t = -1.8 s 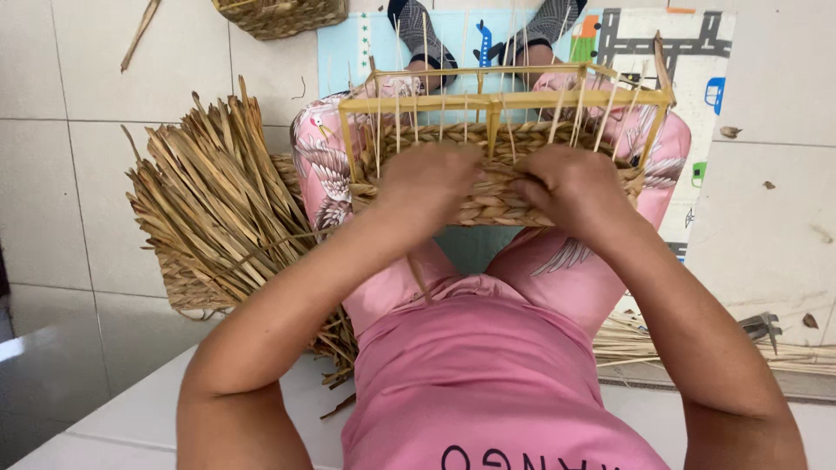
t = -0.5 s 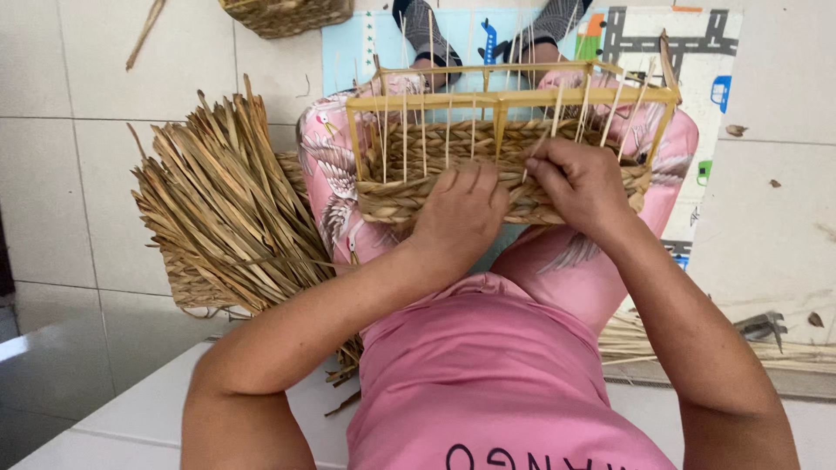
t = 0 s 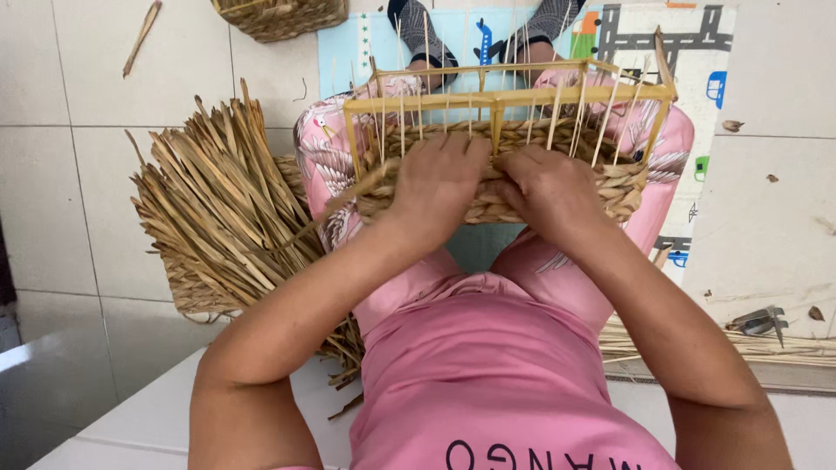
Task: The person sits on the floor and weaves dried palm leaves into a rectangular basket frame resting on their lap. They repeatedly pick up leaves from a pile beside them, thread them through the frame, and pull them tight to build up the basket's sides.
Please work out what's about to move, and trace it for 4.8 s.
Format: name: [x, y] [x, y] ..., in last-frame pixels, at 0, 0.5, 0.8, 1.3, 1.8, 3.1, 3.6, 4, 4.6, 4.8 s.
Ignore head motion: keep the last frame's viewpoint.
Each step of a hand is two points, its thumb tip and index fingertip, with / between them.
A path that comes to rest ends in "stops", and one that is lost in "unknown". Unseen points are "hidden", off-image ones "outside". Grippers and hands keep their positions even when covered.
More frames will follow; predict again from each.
narrow dried palm leaf: [342, 198] [407, 90] [403, 81] [654, 46] [603, 71] [368, 200] [347, 222] [338, 236] [316, 254] [458, 95]
left hand: [468, 170]/[474, 158] [490, 137]/[496, 107] [482, 153]/[488, 120] [478, 234]/[485, 217] [462, 188]/[444, 188] [268, 205]/[280, 209] [421, 226]/[414, 224] [476, 188]/[475, 180] [467, 210]/[465, 196] [477, 179]/[489, 153]
right hand: [497, 183]/[504, 169] [507, 156]/[509, 148] [505, 170]/[513, 145] [485, 181]/[517, 177] [427, 242]/[419, 231] [514, 173]/[510, 160] [511, 168]/[504, 154] [514, 166]/[507, 156] [487, 177]/[496, 166] [504, 189]/[507, 178]

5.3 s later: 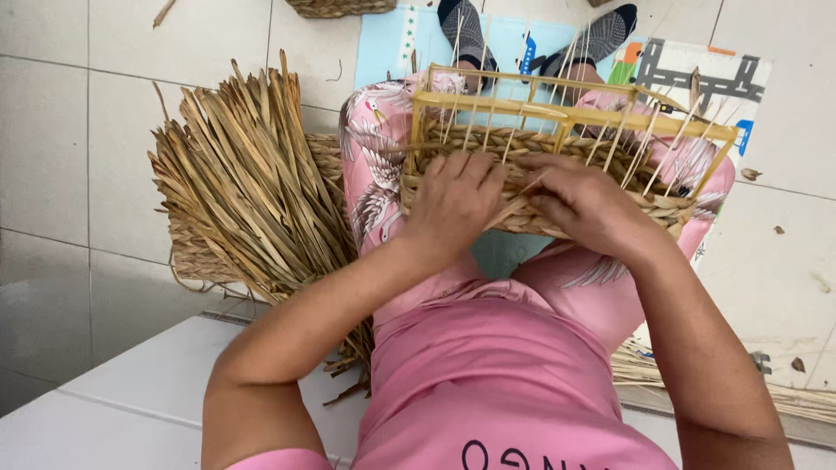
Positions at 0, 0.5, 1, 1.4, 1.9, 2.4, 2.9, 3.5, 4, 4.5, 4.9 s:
rectangular woven basket frame: [562, 159] [560, 169] [550, 149] [558, 144] [559, 145] [561, 145] [563, 147] [559, 156] [559, 156] [582, 159] [578, 159]
narrow dried palm leaf: [431, 148] [442, 193] [451, 233] [458, 234] [456, 234] [456, 233] [457, 233] [447, 240] [447, 240] hidden hidden
long dried palm leaf: hidden hidden hidden hidden hidden [223, 145] [232, 158] [477, 191] [481, 158] [366, 215] [371, 227]
left hand: [499, 194]/[501, 167] [489, 196]/[486, 189] [237, 192]/[245, 199] [265, 209]/[254, 207] [261, 205]/[247, 207] [259, 199]/[252, 199] [259, 186]/[259, 193] [381, 215]/[387, 201] [382, 176]/[371, 143] [518, 200]/[518, 197] [525, 188]/[529, 178]
right hand: [531, 201]/[526, 186] [536, 173]/[534, 168] [581, 167]/[583, 158] [562, 179]/[559, 173] [558, 188]/[554, 181] [558, 190]/[554, 184] [563, 192]/[560, 184] [606, 178]/[613, 137] [619, 163]/[632, 150] [560, 182]/[565, 159] [540, 212]/[542, 209]

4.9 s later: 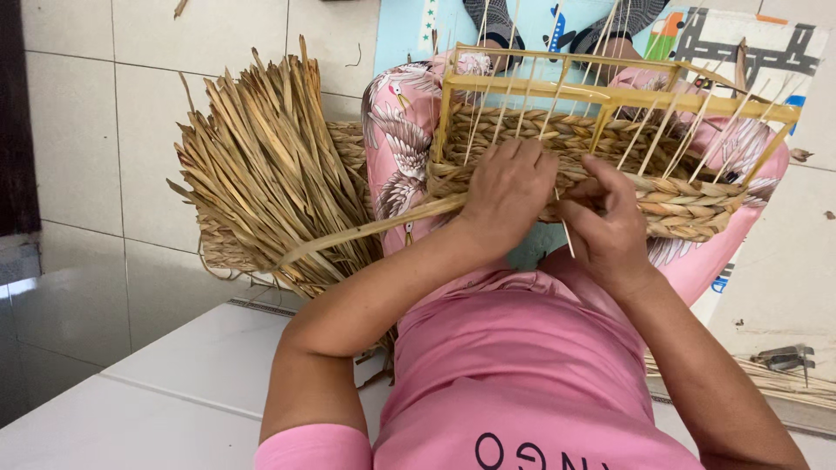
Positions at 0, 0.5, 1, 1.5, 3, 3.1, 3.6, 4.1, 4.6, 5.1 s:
long dried palm leaf: [385, 223] [381, 231] [420, 168] [457, 108] [443, 174] [443, 173] [505, 165] [412, 153] [405, 181] [381, 180]
left hand: [544, 178]/[548, 168] [527, 217]/[525, 200] [502, 159]/[508, 150] [532, 157]/[535, 140] [504, 213]/[504, 204] [506, 227]/[501, 205] [481, 171]/[474, 164] [469, 203]/[478, 185] [524, 171]/[515, 163] [495, 189]/[494, 145]
right hand: [559, 203]/[562, 200] [561, 154]/[567, 156] [542, 171]/[548, 151] [550, 172]/[560, 162] [530, 169]/[537, 156] [531, 171]/[533, 156] [541, 158]/[551, 145] [511, 172]/[526, 165] [531, 187]/[536, 175] [504, 169]/[516, 157]

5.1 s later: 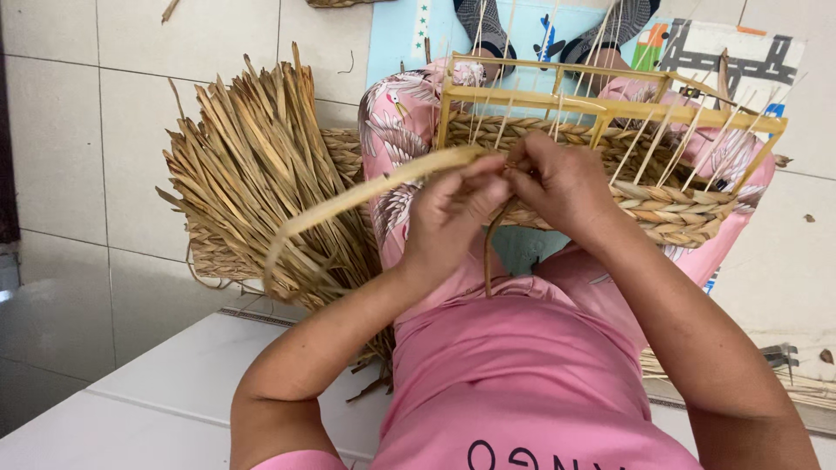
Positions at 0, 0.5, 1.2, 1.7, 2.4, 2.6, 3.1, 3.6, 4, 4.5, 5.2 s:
long dried palm leaf: [385, 183] [350, 186] [341, 175] [338, 174] [387, 150] [439, 231] [347, 167] [389, 114] [352, 142] [359, 143] [373, 177]
left hand: [502, 193]/[500, 149] [495, 177]/[493, 169] [461, 176]/[479, 161] [471, 190]/[483, 170] [496, 197]/[496, 182] [463, 176]/[465, 161] [441, 166]/[441, 162] [467, 189]/[469, 176] [470, 148]/[478, 147] [452, 165]/[450, 119] [471, 204]/[456, 175]
right hand: [507, 174]/[519, 161] [514, 172]/[515, 170] [522, 163]/[526, 153] [492, 168]/[503, 164] [492, 178]/[495, 161] [496, 181]/[488, 169] [506, 163]/[508, 137] [479, 171]/[484, 161] [495, 175]/[494, 164] [478, 164]/[481, 161] [481, 150]/[487, 149]

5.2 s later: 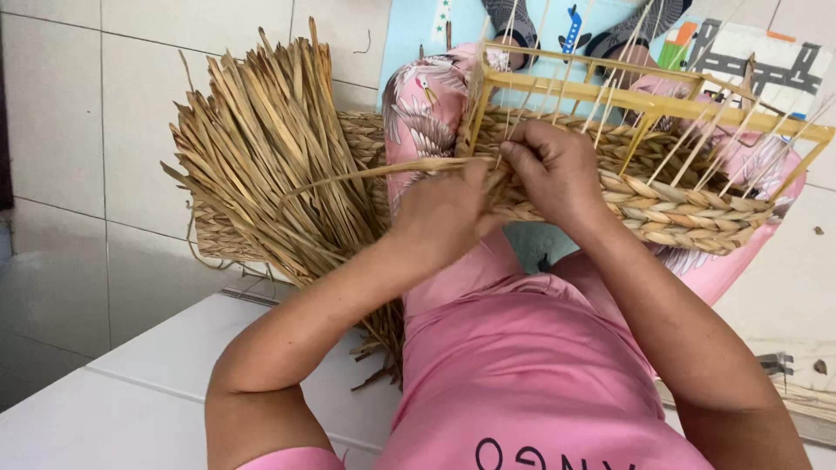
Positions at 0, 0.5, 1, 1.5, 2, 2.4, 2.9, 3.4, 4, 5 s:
rectangular woven basket frame: [635, 157] [633, 158] [634, 159] [634, 155] [633, 153] [629, 153] [624, 150] [631, 153] [629, 149] [598, 147]
long dried palm leaf: [392, 168] [338, 190] [333, 185] [351, 229] [428, 193] [415, 198] [401, 200] [353, 221] [362, 291] [363, 186]
left hand: [491, 202]/[477, 171] [454, 158]/[458, 153] [442, 183]/[438, 148] [484, 130]/[474, 112] [470, 131]/[478, 121] [466, 137]/[458, 117] [335, 112]/[349, 128] [463, 162]/[463, 156] [490, 213]/[488, 180] [283, 148]/[285, 147]
right hand: [505, 146]/[511, 145] [492, 168]/[490, 143] [482, 163]/[493, 156] [488, 152]/[489, 143] [492, 166]/[480, 153] [500, 158]/[494, 128] [497, 163]/[488, 134] [492, 159]/[487, 141] [478, 155]/[481, 142] [489, 139]/[484, 111]

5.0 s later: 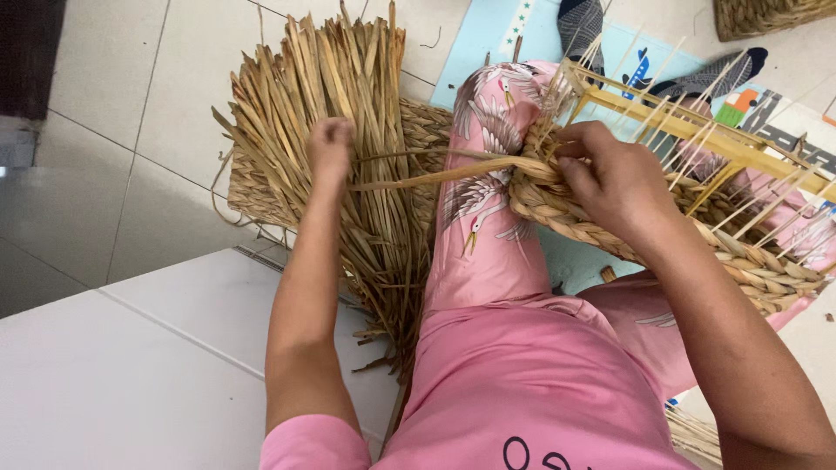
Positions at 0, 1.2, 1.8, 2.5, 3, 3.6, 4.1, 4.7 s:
long dried palm leaf: [438, 176] [436, 175] [437, 173] [444, 173] [446, 189] [446, 189] [446, 189] [523, 178]
wide dried palm leaf: hidden hidden hidden [341, 88] [511, 90] [560, 148] [523, 60] [397, 181]
left hand: [346, 123]/[346, 123] [350, 137]/[341, 140] [324, 130]/[319, 119] [359, 131]/[356, 130] [411, 122]/[417, 120] [421, 128]/[416, 120] [338, 46]/[327, 16] [524, 161]/[519, 154]
right hand: [565, 161]/[566, 134] [567, 173]/[568, 161] [573, 172]/[572, 160] [573, 172]/[569, 161] [672, 128]/[716, 60] [676, 210]/[676, 139] [795, 107]/[796, 109] [574, 173]/[569, 170]

